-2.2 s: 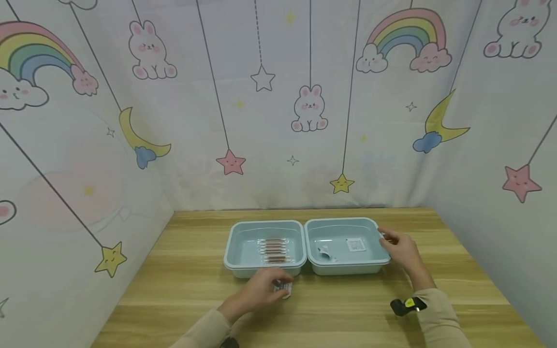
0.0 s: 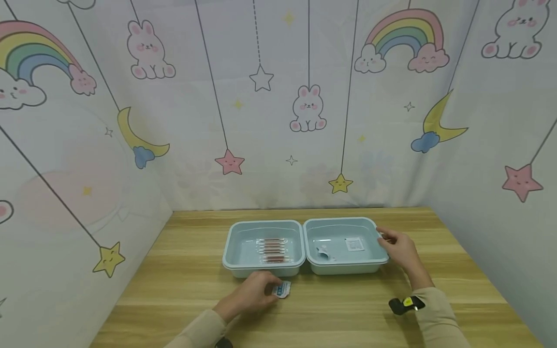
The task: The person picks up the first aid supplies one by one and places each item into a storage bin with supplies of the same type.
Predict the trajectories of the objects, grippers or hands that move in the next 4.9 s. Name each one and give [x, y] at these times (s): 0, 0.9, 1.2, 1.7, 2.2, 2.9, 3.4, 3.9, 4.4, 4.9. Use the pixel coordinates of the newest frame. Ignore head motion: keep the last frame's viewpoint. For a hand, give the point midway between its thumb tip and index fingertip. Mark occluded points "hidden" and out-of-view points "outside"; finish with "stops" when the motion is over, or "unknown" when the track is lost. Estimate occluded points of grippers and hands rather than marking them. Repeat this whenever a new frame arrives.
small white and blue alcohol wipe packet: [282, 289] [280, 294] [281, 297] [281, 300] [283, 300] [286, 287] [289, 274] [293, 267] [296, 261] [301, 255]
left hand: [275, 289] [274, 293] [273, 295] [272, 298] [274, 298] [276, 286] [281, 274] [284, 267] [287, 262] [295, 255]

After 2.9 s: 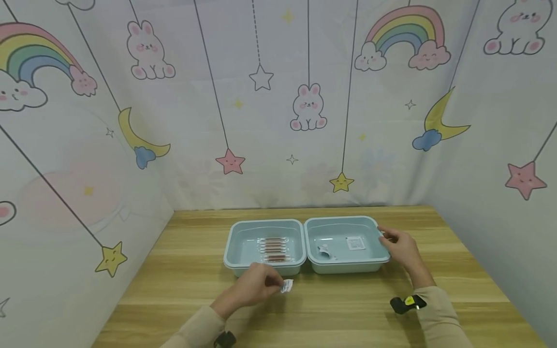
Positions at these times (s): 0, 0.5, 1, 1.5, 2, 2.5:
small white and blue alcohol wipe packet: [286, 286] [290, 273] [294, 266] [297, 260] [302, 254] [308, 248]
left hand: [277, 285] [282, 274] [284, 267] [288, 261] [295, 255] [299, 249]

